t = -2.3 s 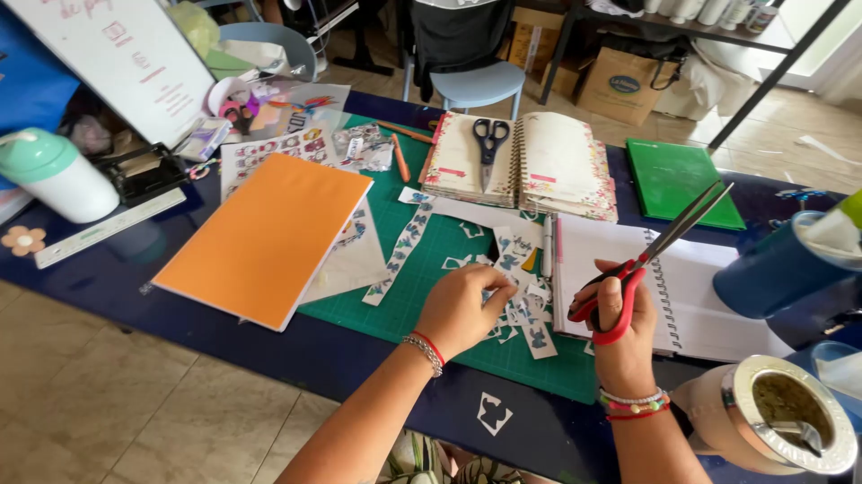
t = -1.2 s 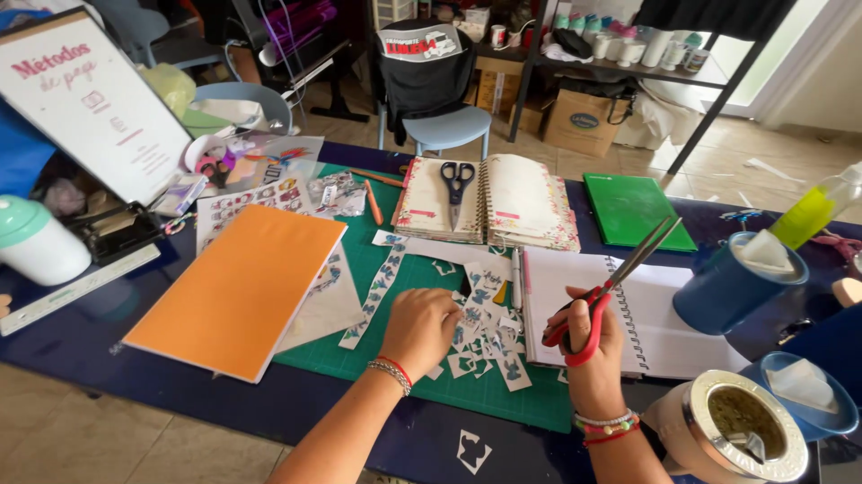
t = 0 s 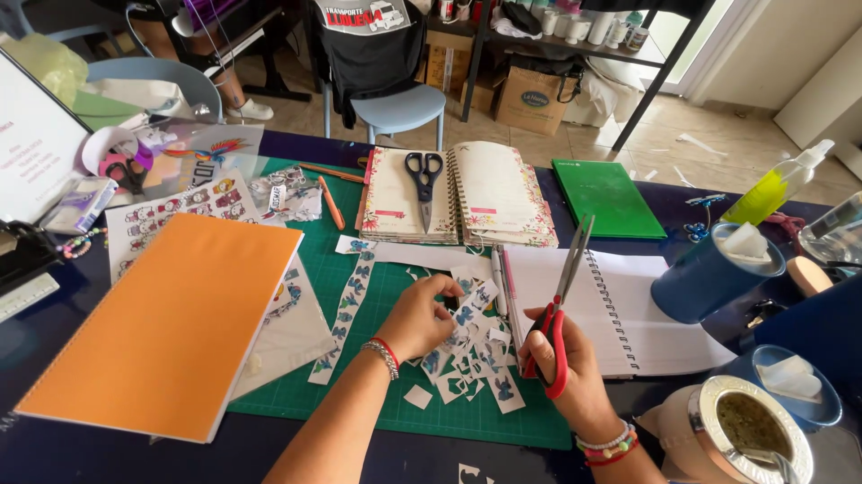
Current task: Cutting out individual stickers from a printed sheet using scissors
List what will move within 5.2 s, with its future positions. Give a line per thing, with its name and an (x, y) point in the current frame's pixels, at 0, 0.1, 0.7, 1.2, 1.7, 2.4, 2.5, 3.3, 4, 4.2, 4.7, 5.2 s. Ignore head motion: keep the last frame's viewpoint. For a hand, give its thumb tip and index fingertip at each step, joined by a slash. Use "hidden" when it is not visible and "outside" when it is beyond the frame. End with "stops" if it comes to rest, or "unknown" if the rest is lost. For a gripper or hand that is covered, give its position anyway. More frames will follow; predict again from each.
red-handled scissors: (555, 308) (543, 311) (514, 368) (508, 378) (506, 379) (526, 361) (522, 369) (516, 369) (513, 373) (519, 341) (551, 318) (552, 313)
short strip of blue character stickers: (462, 319) (452, 310) (463, 273) (490, 301) (489, 304) (456, 269) (470, 288) (477, 312) (475, 314) (458, 280) stops
small blue character sticker: hidden hidden hidden hidden hidden hidden hidden hidden hidden (450, 312) (502, 316) (501, 312)
left hand: (448, 320)/(461, 300) (438, 312)/(459, 302) (446, 325)/(457, 248) (456, 357)/(485, 282) (455, 359)/(483, 287) (427, 332)/(447, 257) (432, 345)/(460, 277) (438, 365)/(472, 300) (434, 361)/(468, 308) (441, 335)/(452, 303) (504, 314)/(503, 305) (499, 321)/(498, 289)
right hand: (533, 333)/(524, 316) (527, 339)/(513, 324) (534, 419)/(494, 387) (531, 426)/(492, 400) (524, 430)/(501, 409) (539, 418)/(509, 380) (539, 419)/(507, 395) (528, 420)/(506, 397) (520, 420)/(510, 401) (520, 387)/(503, 366) (501, 355)/(514, 315) (523, 345)/(522, 314)

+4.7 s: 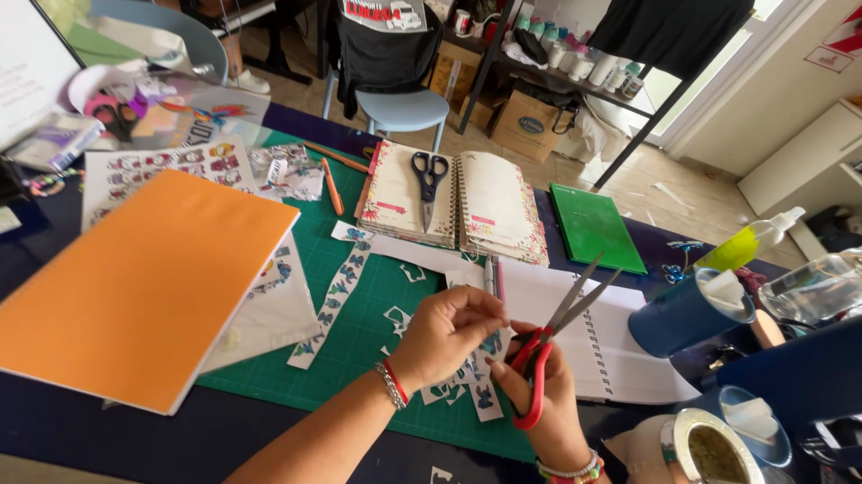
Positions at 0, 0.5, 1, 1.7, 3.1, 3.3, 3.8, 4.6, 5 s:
red-handled scissors: (545, 335) (551, 330) (494, 348) (505, 345) stops
small blue character sticker: (502, 325) (500, 321) (486, 307) (497, 311) (497, 316) stops
left hand: (505, 324)/(505, 315) (497, 330)/(500, 299) (486, 308)/(484, 293) (493, 315)/(489, 303) (495, 316)/(495, 300) (495, 316)/(493, 300) (498, 317)/(498, 294) (505, 328)/(507, 316) (501, 323)/(501, 310)
right hand: (492, 365)/(509, 327) (520, 357)/(518, 327) (482, 396)/(465, 341) (490, 391)/(474, 348) (492, 392)/(474, 349) (492, 390)/(475, 350) (492, 388)/(479, 350) (496, 386)/(481, 376) (499, 386)/(478, 353)

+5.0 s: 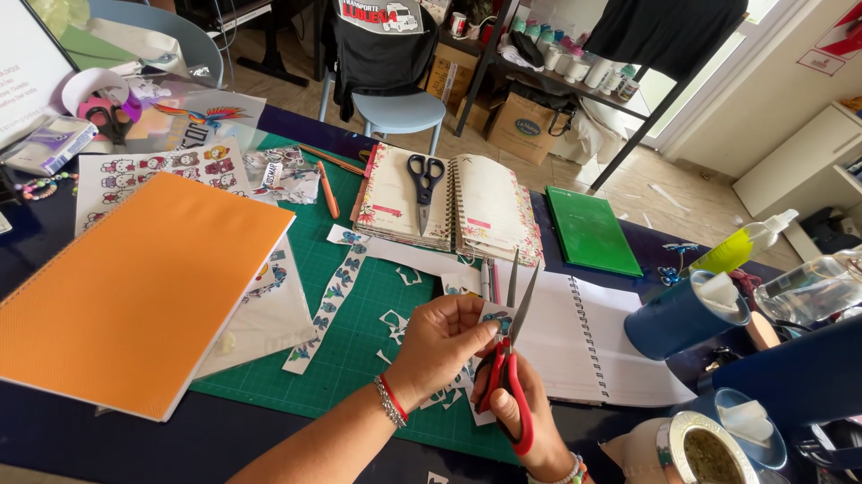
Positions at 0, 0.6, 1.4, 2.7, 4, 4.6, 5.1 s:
left hand: (497, 327)/(497, 314) (486, 312)/(483, 299) (487, 316)/(488, 304) (484, 309)/(483, 295) (485, 315)/(487, 300) (493, 324)/(493, 309) (494, 325)/(494, 314)

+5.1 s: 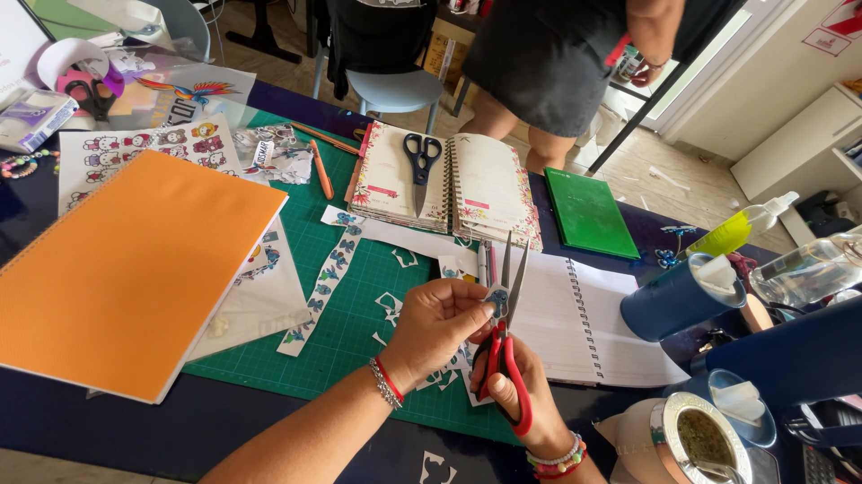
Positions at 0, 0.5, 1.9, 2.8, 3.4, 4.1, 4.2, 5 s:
left hand: (492, 308)/(491, 297) (493, 311)/(495, 300) (481, 299)/(490, 288) (484, 309)/(473, 281) (475, 294)/(461, 264) (478, 304)/(471, 263) stops

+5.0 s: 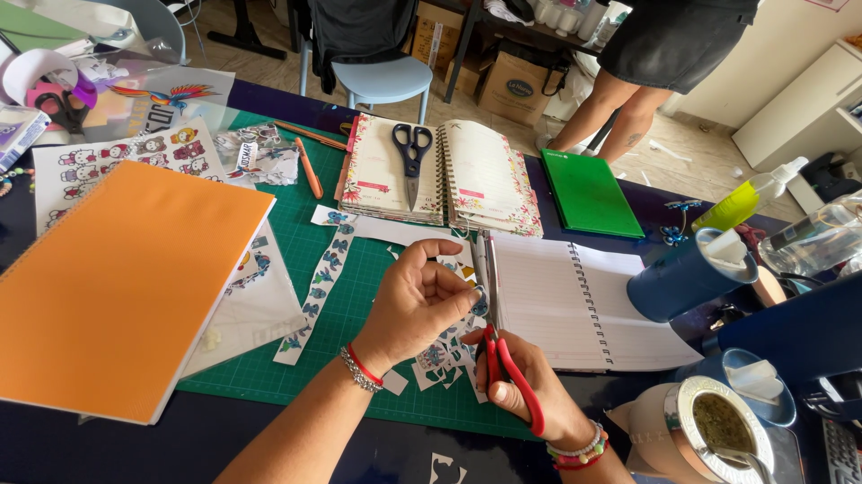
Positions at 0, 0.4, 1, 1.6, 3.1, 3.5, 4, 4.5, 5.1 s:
red-handled scissors: (492, 331) (490, 331) (489, 331) (489, 332) (485, 337) (485, 337) (482, 342) (519, 313) (513, 316)
small blue character sticker: (480, 302) (478, 303) (478, 305) (477, 306) (470, 324) (471, 325) (463, 326) (392, 252) hidden
left hand: (475, 297)/(464, 256) (475, 299)/(465, 257) (476, 301)/(465, 260) (475, 299)/(464, 257) (470, 317)/(469, 256) (470, 319)/(470, 259) (460, 320)/(465, 254) (391, 240)/(395, 236) (258, 242)/(270, 249)
right hand: (494, 385)/(461, 341) (490, 386)/(460, 344) (489, 384)/(461, 344) (483, 386)/(462, 351) (485, 392)/(456, 349) (487, 391)/(458, 351) (484, 396)/(462, 363) (503, 348)/(492, 324) (490, 356)/(488, 325)

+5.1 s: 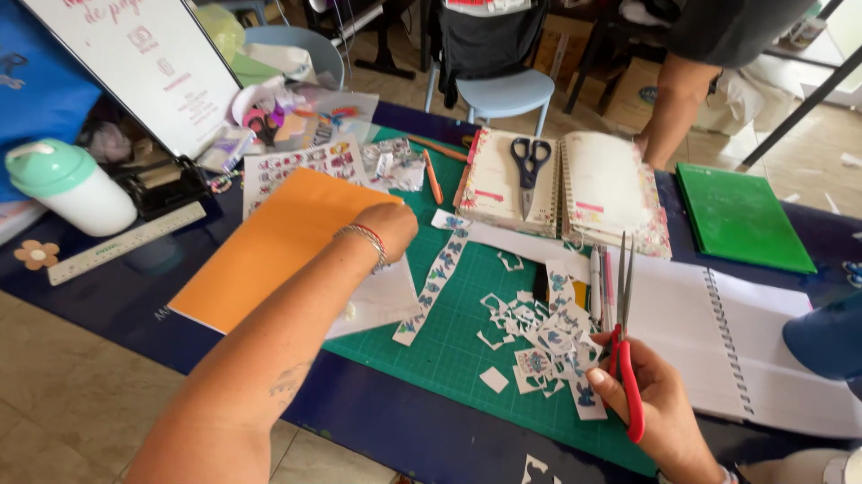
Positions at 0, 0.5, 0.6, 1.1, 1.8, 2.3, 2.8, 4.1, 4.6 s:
red-handled scissors: (620, 335) (637, 331) (655, 327) (686, 324) (603, 347) (581, 347) (585, 347) stops
small square sticker with character and lettering: (533, 363) (533, 363) (533, 363) (533, 364) (584, 284) (569, 299) stops
left hand: (385, 238)/(393, 244) (382, 251)/(397, 252) (408, 259)/(440, 243) (536, 382)/(524, 347) (582, 286)/(572, 275) (569, 299)/(555, 290) (575, 307)/(560, 298) (573, 306)/(560, 297) (569, 302)/(558, 293)
right hand: (591, 371)/(591, 340) (601, 361)/(604, 334) (614, 353)/(618, 329) (639, 340)/(644, 321) (597, 394)/(564, 345) (569, 395)/(549, 344) (572, 395)/(553, 345) (572, 386)/(561, 356) (569, 385)/(563, 361)

